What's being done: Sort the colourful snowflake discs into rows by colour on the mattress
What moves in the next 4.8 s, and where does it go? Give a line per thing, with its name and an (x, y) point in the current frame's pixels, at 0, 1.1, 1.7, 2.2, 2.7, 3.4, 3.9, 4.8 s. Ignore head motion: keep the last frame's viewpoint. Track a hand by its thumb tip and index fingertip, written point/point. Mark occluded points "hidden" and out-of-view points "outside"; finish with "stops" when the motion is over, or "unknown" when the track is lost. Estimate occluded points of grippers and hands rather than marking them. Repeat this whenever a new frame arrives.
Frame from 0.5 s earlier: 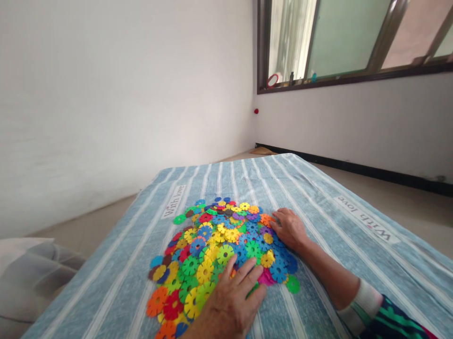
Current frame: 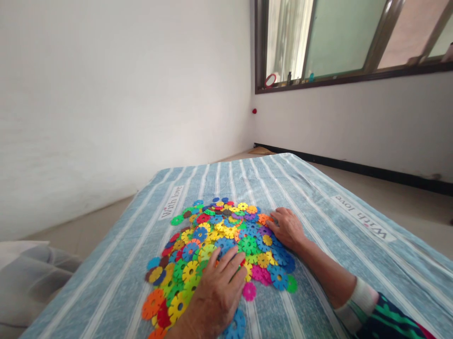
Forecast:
blue snowflake disc: hidden hidden (280, 252) (284, 253) (283, 255) (282, 248) (282, 248) (291, 221)
left hand: (244, 281)/(248, 275) (254, 296)/(257, 292) (256, 299)/(260, 294) (255, 298)/(260, 295) (256, 300)/(262, 295) (255, 299)/(261, 294) stops
right hand: (268, 221)/(270, 221) (273, 234)/(275, 236) (279, 246)/(278, 238) (287, 251)/(291, 246) (285, 267)/(280, 250) (285, 255)/(290, 245) (286, 261)/(281, 243) (293, 226)/(300, 223)

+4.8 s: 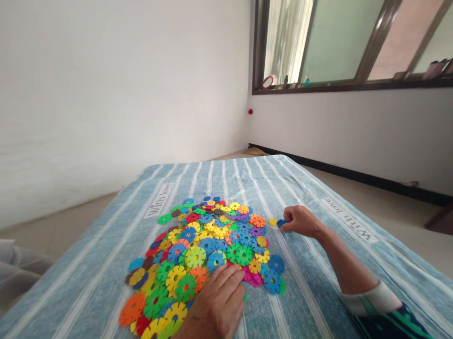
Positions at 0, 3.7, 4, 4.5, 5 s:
blue snowflake disc: (282, 223) (254, 175) stops
right hand: (283, 228)/(290, 225) (254, 205)/(254, 197) (259, 216)/(258, 208) (264, 226)/(258, 223) (266, 234)/(257, 224)

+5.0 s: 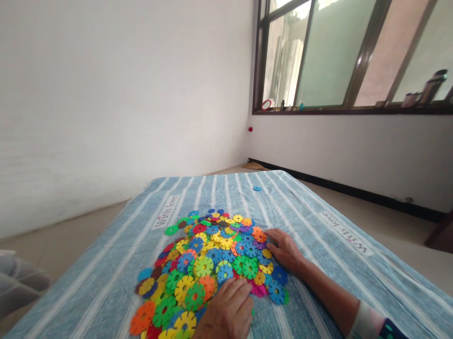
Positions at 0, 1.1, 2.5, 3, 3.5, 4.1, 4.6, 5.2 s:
orange snowflake disc: (259, 235) (259, 235) (262, 231) (264, 229) stops
left hand: (251, 313)/(254, 307) (246, 308)/(254, 306) (248, 306)/(251, 307) (247, 303)/(251, 305) (243, 286)/(250, 285) (228, 231)/(233, 232) (248, 250)/(243, 248) (229, 251)/(233, 241)
right hand: (270, 245)/(261, 236) (260, 237)/(259, 226) (262, 232)/(262, 232) (263, 230)/(262, 228) stops

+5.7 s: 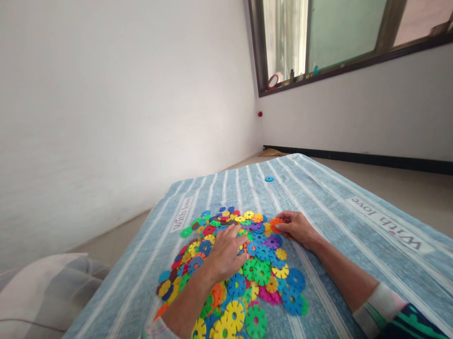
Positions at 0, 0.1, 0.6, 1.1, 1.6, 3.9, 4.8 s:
orange snowflake disc: (277, 225) (277, 225) (276, 224) (276, 224) (269, 229) (276, 176) (276, 176)
blue snowflake disc: hidden hidden hidden (254, 245) (248, 232) hidden hidden
left hand: (245, 257)/(248, 243) (245, 257)/(249, 245) (254, 260)/(256, 245) (253, 251)/(253, 254) (249, 236)/(243, 247) unknown
right hand: (275, 228)/(275, 224) (275, 228)/(275, 224) (275, 227)/(275, 224) (273, 226)/(276, 223) (270, 232)/(269, 228) (276, 177)/(278, 174) unknown

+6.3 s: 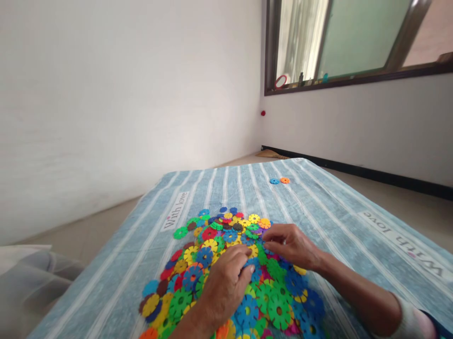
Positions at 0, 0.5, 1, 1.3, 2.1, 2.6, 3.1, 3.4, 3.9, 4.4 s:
blue snowflake disc: (249, 266) (250, 264) (270, 235) (271, 234) (270, 233) (271, 235) (270, 235) (271, 236) (271, 237) (273, 240)
left hand: (248, 266)/(254, 264) (249, 268)/(254, 263) (247, 266)/(254, 260) (245, 265)/(247, 268) (239, 260)/(246, 264) (242, 258)/(243, 271) (235, 253)/(239, 254) (229, 251)/(233, 248) (229, 252)/(235, 251) (233, 257)/(237, 264)
right hand: (267, 246)/(264, 248) (260, 266)/(258, 270) (273, 236)/(277, 239) (274, 232)/(278, 235) (274, 232)/(278, 235) (274, 233)/(278, 236) (274, 233)/(278, 237) (275, 234)/(278, 237) (276, 235)/(277, 237) (275, 238)/(276, 240)

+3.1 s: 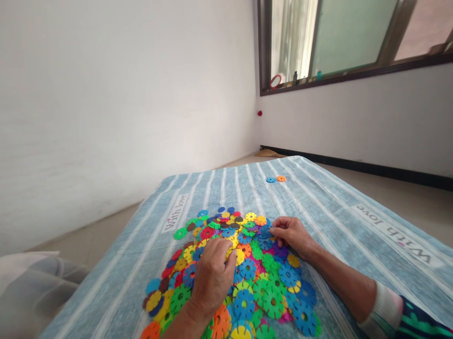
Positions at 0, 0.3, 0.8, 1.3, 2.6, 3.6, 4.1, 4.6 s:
blue snowflake disc: (265, 232) (266, 232) (266, 233) (268, 237) (265, 235) (253, 248) (254, 255) (258, 245)
blue snowflake disc: hidden hidden hidden hidden hidden (247, 254) (251, 259) (257, 246)
left hand: (231, 250)/(235, 251) (226, 248)/(230, 245) (226, 249)/(232, 248) (230, 254)/(234, 260) (231, 248)/(236, 246) (243, 248)/(247, 250) (248, 255)/(252, 257) (230, 284)/(228, 280)
right hand: (269, 230)/(273, 233) (269, 230)/(273, 233) (270, 231)/(272, 234) (270, 234)/(271, 236) (269, 233)/(270, 234) (255, 251)/(259, 250) (256, 256)/(258, 257) (260, 244)/(265, 245)

